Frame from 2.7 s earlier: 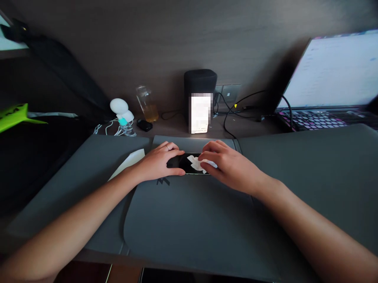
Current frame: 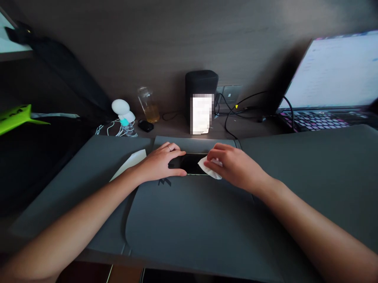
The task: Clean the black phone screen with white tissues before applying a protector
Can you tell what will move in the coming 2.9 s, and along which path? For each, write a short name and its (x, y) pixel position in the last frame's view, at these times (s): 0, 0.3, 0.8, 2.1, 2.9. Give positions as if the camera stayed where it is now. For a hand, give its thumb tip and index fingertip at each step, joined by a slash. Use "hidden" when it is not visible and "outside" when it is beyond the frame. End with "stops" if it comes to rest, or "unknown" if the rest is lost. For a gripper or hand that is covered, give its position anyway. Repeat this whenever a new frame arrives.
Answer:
white tissue: (209, 168) (208, 163) (204, 168) (191, 160) (187, 161)
right hand: (207, 160)/(210, 164) (213, 165)/(209, 169) (210, 166)/(207, 169) (189, 166)/(186, 165) (187, 171)/(185, 167)

